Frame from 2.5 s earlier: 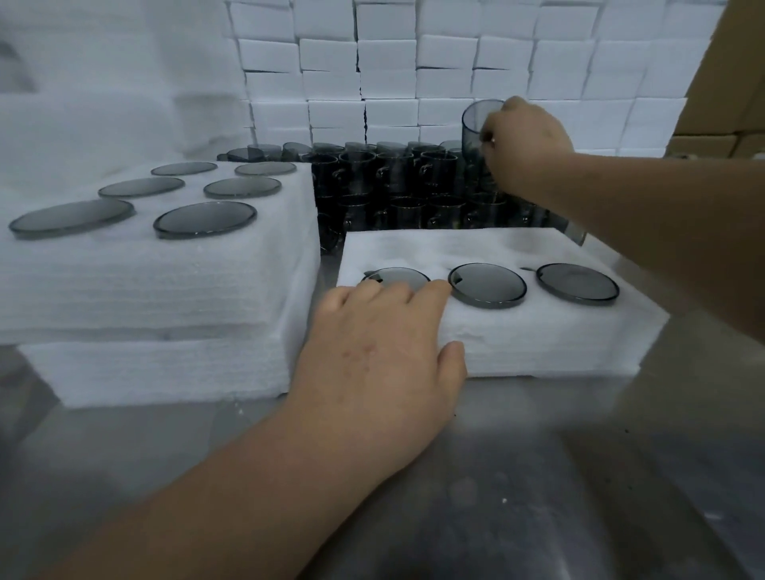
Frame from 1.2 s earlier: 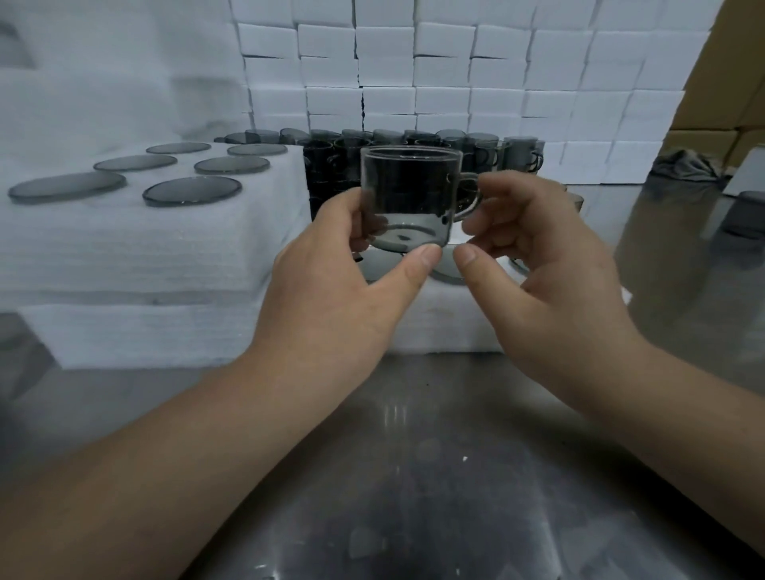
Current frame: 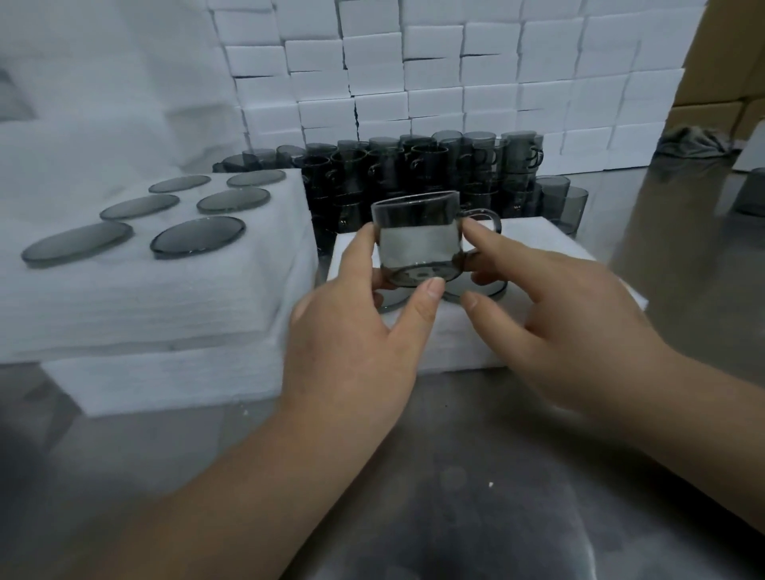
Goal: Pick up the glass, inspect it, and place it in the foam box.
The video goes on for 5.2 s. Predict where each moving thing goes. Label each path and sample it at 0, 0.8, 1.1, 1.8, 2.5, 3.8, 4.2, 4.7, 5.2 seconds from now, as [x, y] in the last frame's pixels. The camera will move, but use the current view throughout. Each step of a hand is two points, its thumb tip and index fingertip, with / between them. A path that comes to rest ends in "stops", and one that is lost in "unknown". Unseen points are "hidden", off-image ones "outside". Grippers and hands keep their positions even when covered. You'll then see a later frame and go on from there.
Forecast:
smoky glass mug: [418, 237] [430, 182] [418, 186] [402, 208] [388, 205] [408, 214] [405, 219] [420, 210] [472, 179]
left hand: [448, 282]/[404, 213] [431, 210]/[428, 189] [447, 202]/[419, 192] [424, 222]/[373, 169] [419, 220]/[369, 162] [414, 192]/[436, 238] [429, 195]/[436, 241] [450, 249]/[401, 143] [468, 260]/[429, 179]
right hand: [462, 297]/[447, 220] [452, 217]/[435, 148] [458, 185]/[424, 158] [447, 201]/[433, 194] [443, 219]/[423, 152] [427, 230]/[432, 148] [425, 235]/[427, 148] [472, 163]/[424, 193] [473, 130]/[480, 117]

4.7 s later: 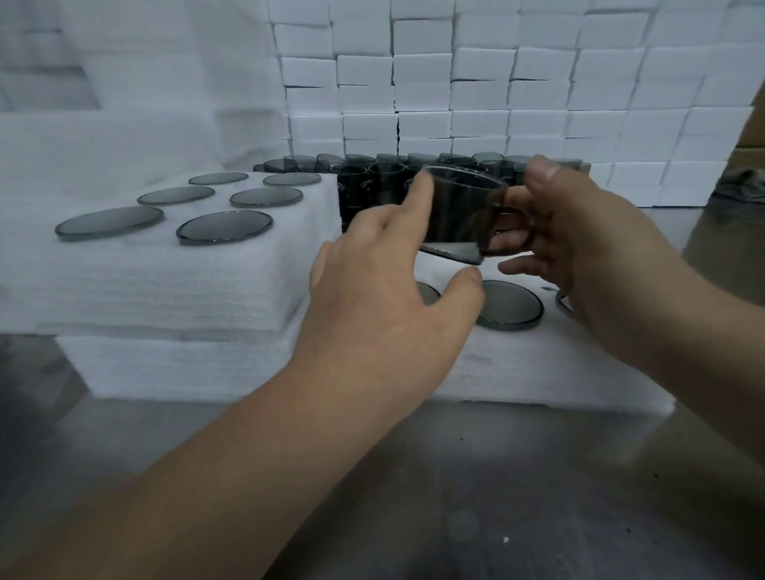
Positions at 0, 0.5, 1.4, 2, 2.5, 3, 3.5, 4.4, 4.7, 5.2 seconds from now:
smoky glass mug: [460, 214] [519, 192] [566, 238] [568, 249] [563, 260] [562, 264] [557, 256] [557, 256] [557, 256] hidden
smoky glass mug: hidden hidden [514, 225] [514, 225] [514, 225] [514, 225] [514, 225] [515, 214] [507, 116] hidden
left hand: [486, 266]/[443, 151] [505, 281]/[469, 192] [497, 304]/[458, 282] [502, 297]/[463, 268] [496, 299]/[457, 281] [492, 312]/[463, 267] [494, 312]/[467, 278] [491, 312]/[463, 276] [491, 300]/[457, 272] [455, 202]/[432, 150]
right hand: [521, 174]/[463, 205] [523, 144]/[530, 133] [546, 200]/[563, 213] [530, 222]/[587, 250] [543, 174]/[536, 195] [521, 241]/[500, 228] [552, 182]/[530, 165] [531, 198]/[531, 209] [524, 109]/[512, 110] [514, 156]/[503, 174]

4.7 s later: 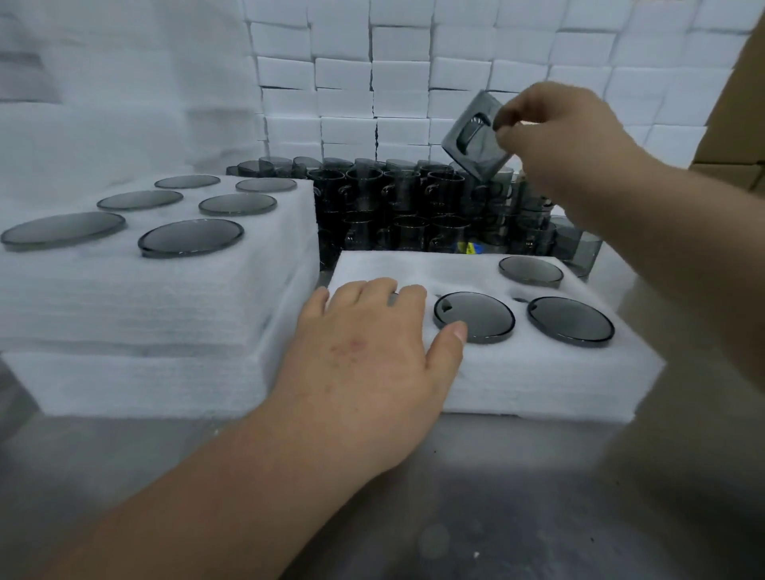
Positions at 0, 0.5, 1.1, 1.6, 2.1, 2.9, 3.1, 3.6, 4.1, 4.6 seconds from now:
smoky glass mug: [480, 138] hidden [414, 223] [409, 216] [428, 210] [413, 225] [415, 225] [421, 221] [426, 225] [492, 179]
left hand: [466, 316]/[433, 284] [429, 224]/[408, 165] [411, 200]/[437, 231] [454, 263]/[402, 171] [393, 207]/[373, 171] [445, 237]/[392, 211] [439, 236]/[392, 201] [438, 275]/[440, 226] [437, 273]/[417, 192] [437, 290]/[399, 188]
right hand: [499, 124]/[487, 125] [488, 176]/[477, 195] [457, 205]/[434, 215] [441, 201]/[423, 193] [458, 193]/[445, 172] [461, 218]/[434, 206] [441, 215]/[424, 211] [405, 255]/[421, 183] [412, 258]/[437, 146] [485, 171]/[496, 95]

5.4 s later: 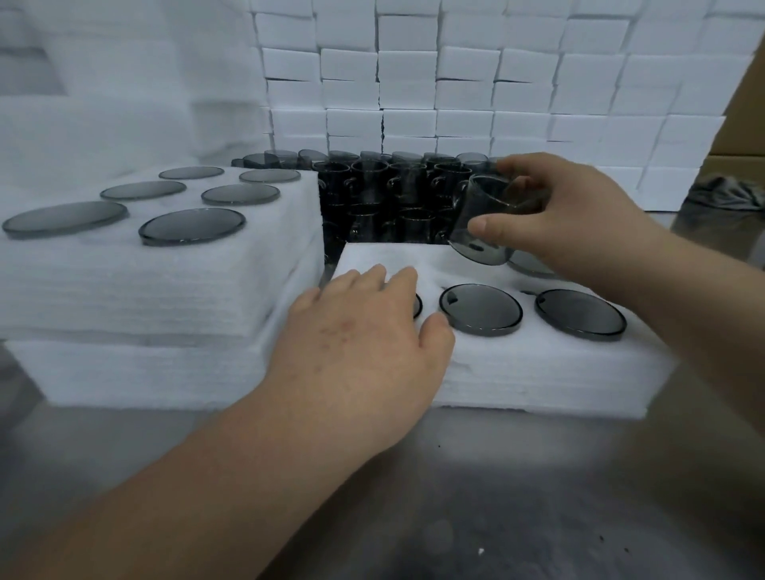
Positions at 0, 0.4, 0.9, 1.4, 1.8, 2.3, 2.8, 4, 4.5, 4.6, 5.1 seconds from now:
smoky glass mug: [490, 220] [421, 207] [421, 185] [463, 236] [457, 244] [454, 248] [455, 260] stops
smoky glass mug: hidden hidden hidden hidden hidden hidden hidden [579, 244] [576, 242] [578, 240] [514, 146]
left hand: [444, 301]/[420, 273] [475, 257]/[406, 139] [387, 206]/[357, 149] [457, 298]/[434, 292] [462, 294]/[431, 285] [461, 306]/[433, 284] [460, 308]/[431, 287] [462, 302]/[431, 301] [457, 310]/[430, 301] [461, 298]/[430, 299] [461, 255]/[416, 209]
right hand: [463, 215]/[474, 158] [395, 206]/[429, 199] [444, 207]/[448, 190] [456, 218]/[451, 197] [448, 236]/[445, 237] [463, 224]/[470, 233] [473, 206]/[459, 205] [553, 172]/[543, 161] [575, 241]/[588, 253] [582, 242]/[592, 252] [585, 102]/[566, 127]

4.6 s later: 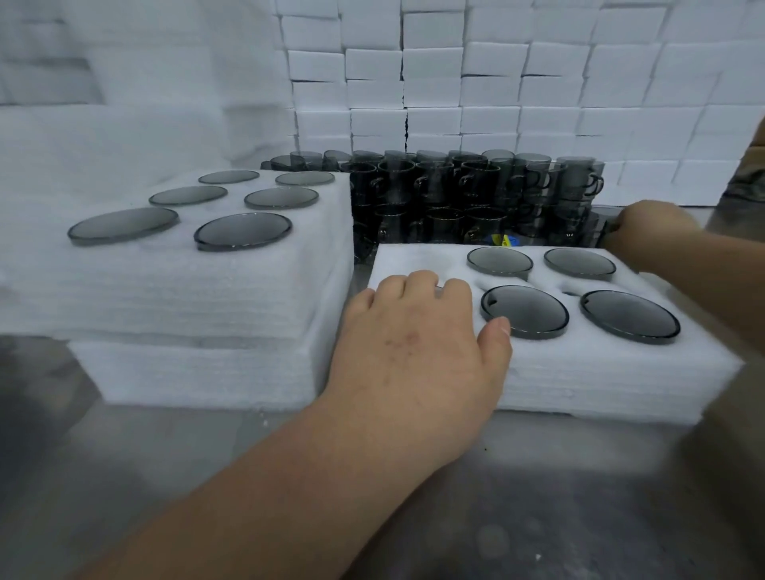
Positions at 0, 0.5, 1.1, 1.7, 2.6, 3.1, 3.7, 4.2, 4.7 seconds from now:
smoky glass mug: [622, 239] [624, 153] [526, 257] [489, 214] [552, 210] [548, 210] [538, 196] [520, 197] [568, 211]
left hand: [511, 300]/[470, 301] [516, 257]/[459, 210] [571, 273]/[519, 233] [527, 263]/[444, 161] [485, 204]/[481, 153] [451, 202]/[469, 141] [454, 185]/[422, 143] [479, 208]/[444, 128] [430, 176]/[495, 159]
right hand: [618, 240]/[629, 250] [637, 97]/[617, 124] [519, 214]/[494, 228] [489, 162]/[444, 193] [511, 199]/[486, 130] [483, 269]/[490, 131] [484, 254]/[538, 99] [488, 242]/[480, 141] [502, 199]/[489, 185]

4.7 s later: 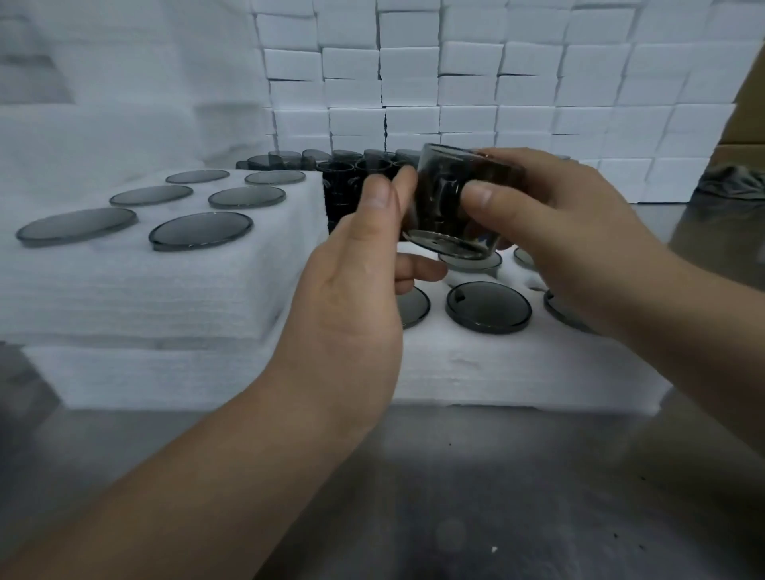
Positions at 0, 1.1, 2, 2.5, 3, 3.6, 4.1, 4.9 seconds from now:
smoky glass mug: [460, 202] [492, 176] [409, 212] [415, 200] [432, 220] [422, 209] [437, 224] [454, 255]
left hand: [376, 173]/[447, 156] [440, 222]/[440, 143] [461, 236]/[415, 169] [428, 188]/[428, 246] [368, 161]/[439, 225] [431, 197]/[437, 250] [479, 252]/[466, 205] [465, 286]/[406, 196]
right hand: [455, 195]/[444, 182] [495, 126]/[469, 184] [488, 188]/[434, 193] [504, 161]/[457, 160] [482, 125]/[435, 161] [485, 169]/[438, 176] [440, 197]/[423, 141] [444, 256]/[422, 192]

